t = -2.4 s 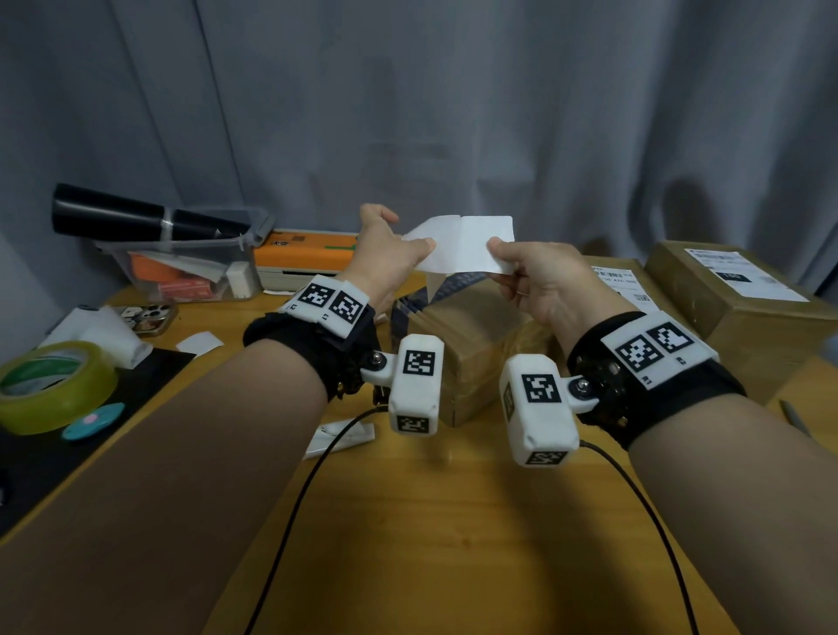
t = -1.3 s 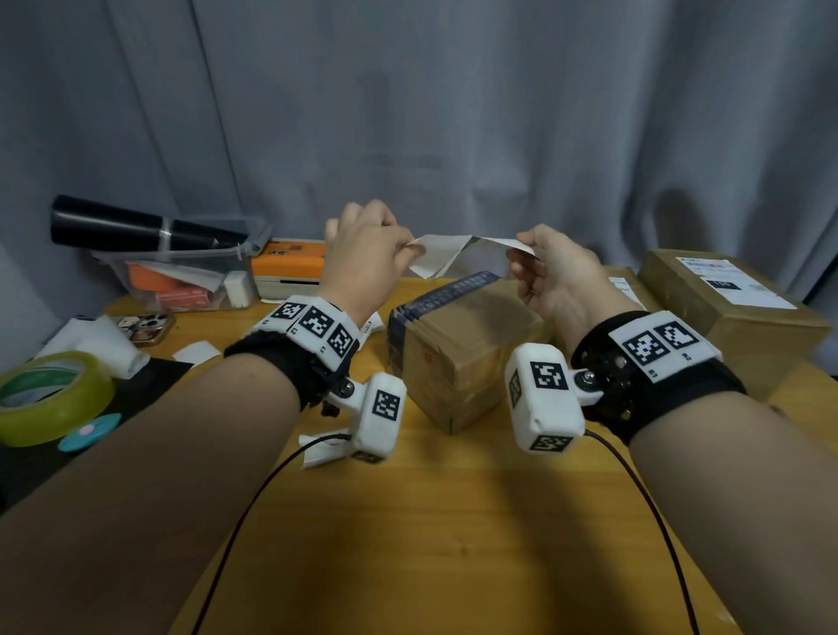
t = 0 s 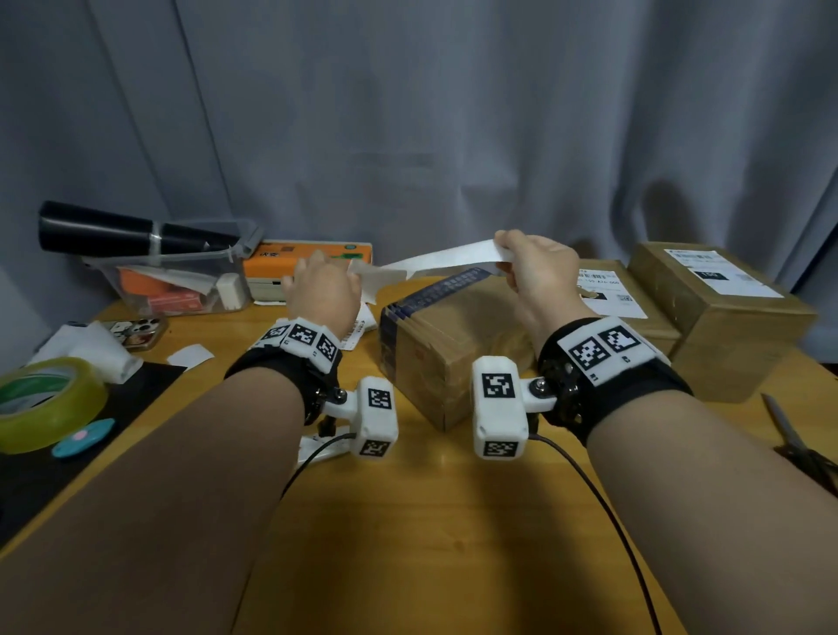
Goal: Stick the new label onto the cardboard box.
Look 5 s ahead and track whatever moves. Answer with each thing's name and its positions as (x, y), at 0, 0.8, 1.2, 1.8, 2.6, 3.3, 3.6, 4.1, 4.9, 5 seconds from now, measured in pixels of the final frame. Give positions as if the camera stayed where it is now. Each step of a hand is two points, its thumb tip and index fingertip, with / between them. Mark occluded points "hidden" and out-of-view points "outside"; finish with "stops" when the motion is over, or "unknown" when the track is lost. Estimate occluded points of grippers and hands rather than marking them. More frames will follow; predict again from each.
new white shipping label: (456, 257) (444, 256) (446, 253) (506, 237) (464, 267) (469, 259) (433, 256) (483, 259) (485, 288) (483, 296)
label backing paper: (378, 278) (352, 271) (345, 270) (291, 309) (331, 443) stops
left hand: (351, 267)/(342, 277) (332, 260)/(323, 263) (323, 260)/(317, 258) (277, 312)/(275, 320) (343, 384)/(307, 366) (429, 271)/(428, 263) (401, 245)/(398, 245) (445, 247)/(435, 251) (427, 241)/(438, 288) (451, 277)/(445, 302)
right hand: (497, 234)/(500, 242) (499, 233)/(507, 235) (501, 232)/(508, 233) (552, 219)/(559, 224) (484, 251)/(500, 214) (492, 235)/(521, 211) (530, 203)/(538, 205) (510, 231)/(509, 246) (508, 279)/(512, 280) (502, 282)/(508, 287)

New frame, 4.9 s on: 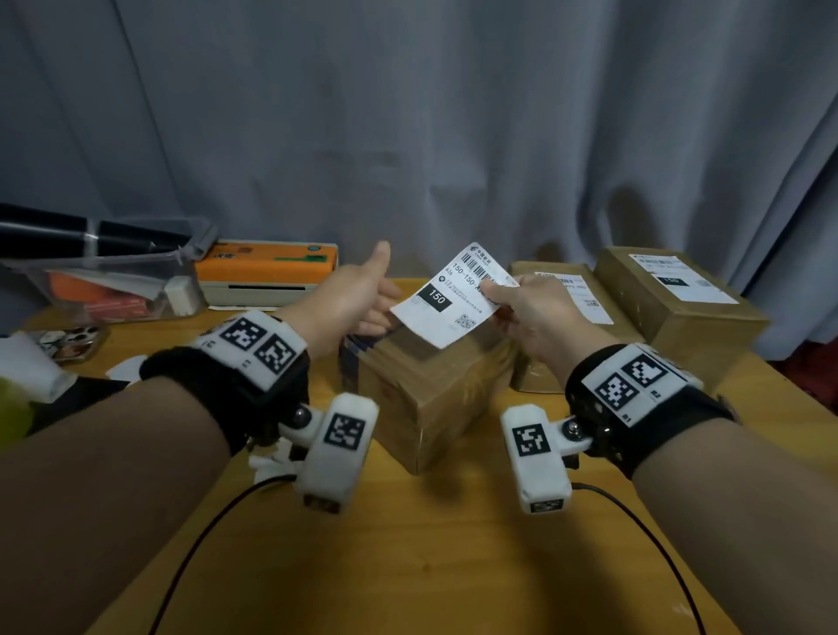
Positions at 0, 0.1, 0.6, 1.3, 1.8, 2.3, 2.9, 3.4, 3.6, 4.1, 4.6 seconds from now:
new white shipping label: (454, 295) (452, 304) (442, 316) (439, 323) (446, 318) (425, 336) (434, 335) (423, 342) (422, 359) stops
left hand: (392, 247)/(405, 296) (418, 286)/(412, 311) (399, 322)/(392, 319) (398, 328)/(394, 327) (399, 334)/(396, 330) (401, 332)/(394, 324) (402, 329)/(394, 326) (400, 333)/(386, 332) (400, 335)/(389, 338) (430, 363)/(425, 336) (404, 341)/(393, 355)
right hand: (477, 286)/(481, 286) (471, 289)/(477, 294) (467, 298)/(480, 302) (466, 301)/(479, 308) (412, 335)/(400, 316) (430, 322)/(417, 308) (450, 320)/(440, 305) (424, 344)/(417, 320) (411, 362)/(401, 336) (458, 340)/(450, 316) (419, 371)/(402, 352)

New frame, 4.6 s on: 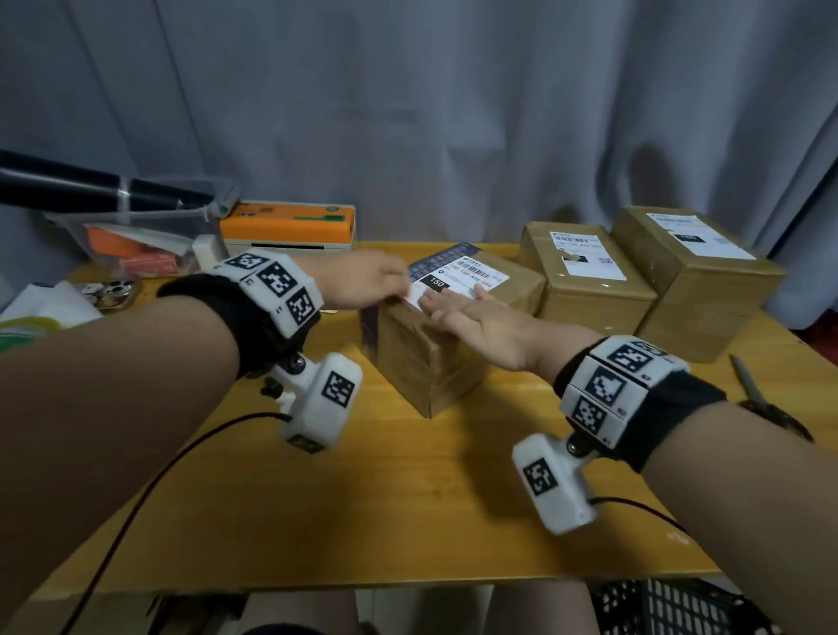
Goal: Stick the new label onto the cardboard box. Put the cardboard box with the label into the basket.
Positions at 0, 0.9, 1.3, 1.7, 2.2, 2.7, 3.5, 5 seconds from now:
cardboard box with dark tape strip: (439, 336) (433, 350) (447, 347) (437, 352) (432, 344) (434, 322) outside (745, 631)
left hand: (419, 285)/(408, 301) (397, 289)/(403, 269) (456, 293)/(442, 271) (444, 317)/(415, 274) (405, 283)/(380, 267) (411, 277)/(381, 286) outside/(812, 300) (710, 593)/(709, 602)
right hand: (433, 314)/(416, 299) (424, 292)/(420, 279) (466, 282)/(464, 263) (443, 299)/(437, 276) (477, 286)/(509, 259) (430, 296)/(458, 295) outside outside

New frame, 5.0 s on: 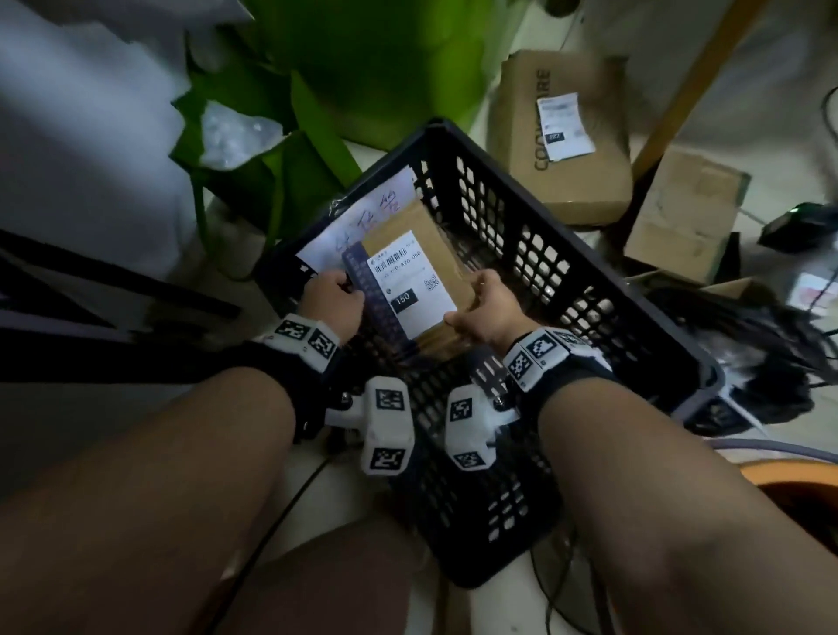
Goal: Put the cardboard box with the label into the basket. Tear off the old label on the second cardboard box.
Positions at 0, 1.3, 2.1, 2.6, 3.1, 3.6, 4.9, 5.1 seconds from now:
cardboard box with dark tape strip: (409, 283) (388, 348) stops
left hand: (354, 293)/(357, 307) (322, 239)/(319, 204) unknown
right hand: (442, 316)/(464, 285) (454, 255)/(473, 256) unknown

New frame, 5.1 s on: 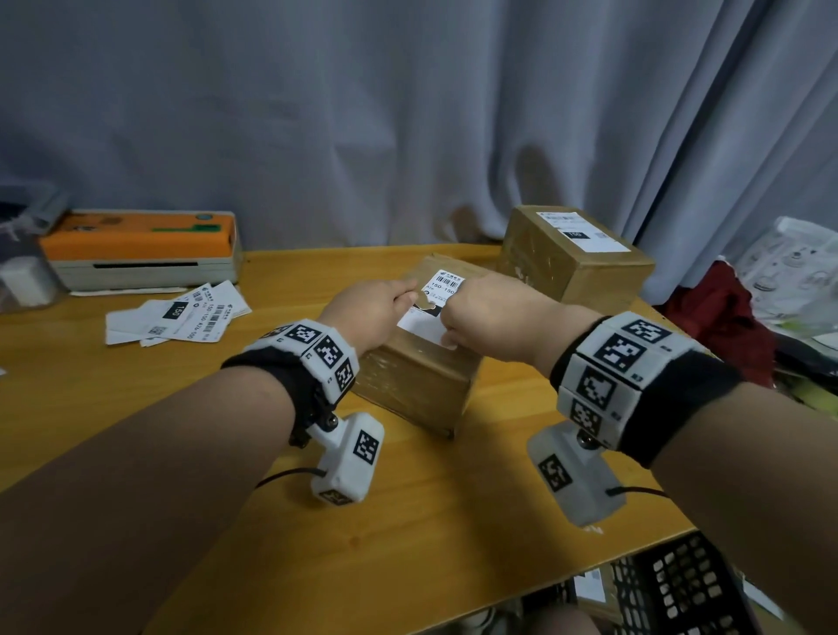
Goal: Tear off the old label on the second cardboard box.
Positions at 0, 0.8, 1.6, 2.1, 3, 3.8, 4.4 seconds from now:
old torn shipping label: (433, 308) (437, 308) (422, 300) (428, 300) (429, 298) (415, 298) (425, 299)
left hand: (411, 292)/(414, 276) (419, 302)/(418, 290) (412, 324)/(408, 291) stops

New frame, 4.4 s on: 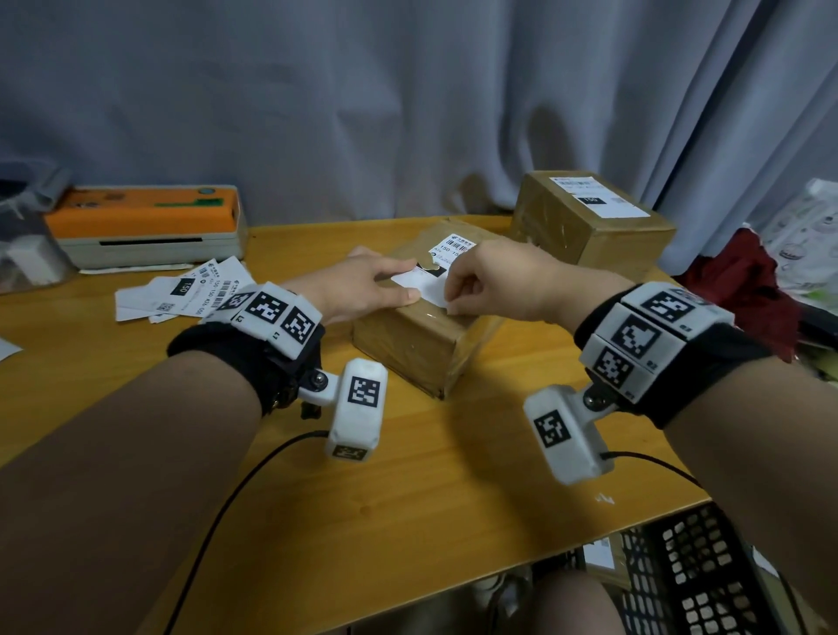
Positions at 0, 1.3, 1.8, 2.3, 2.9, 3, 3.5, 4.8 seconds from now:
left hand: (421, 292)/(416, 260) (420, 297)/(415, 262) (423, 302)/(412, 265) (422, 301)/(407, 260) (421, 301)/(405, 260) (422, 301)/(407, 260) (403, 299)/(403, 259) (418, 265)/(403, 265)
right hand: (448, 305)/(450, 302) (436, 299)/(442, 299) (444, 275)/(451, 280) (450, 260)/(458, 266) (452, 244)/(456, 250) (454, 241)/(457, 249) (450, 243)/(456, 251) (445, 323)/(461, 271)

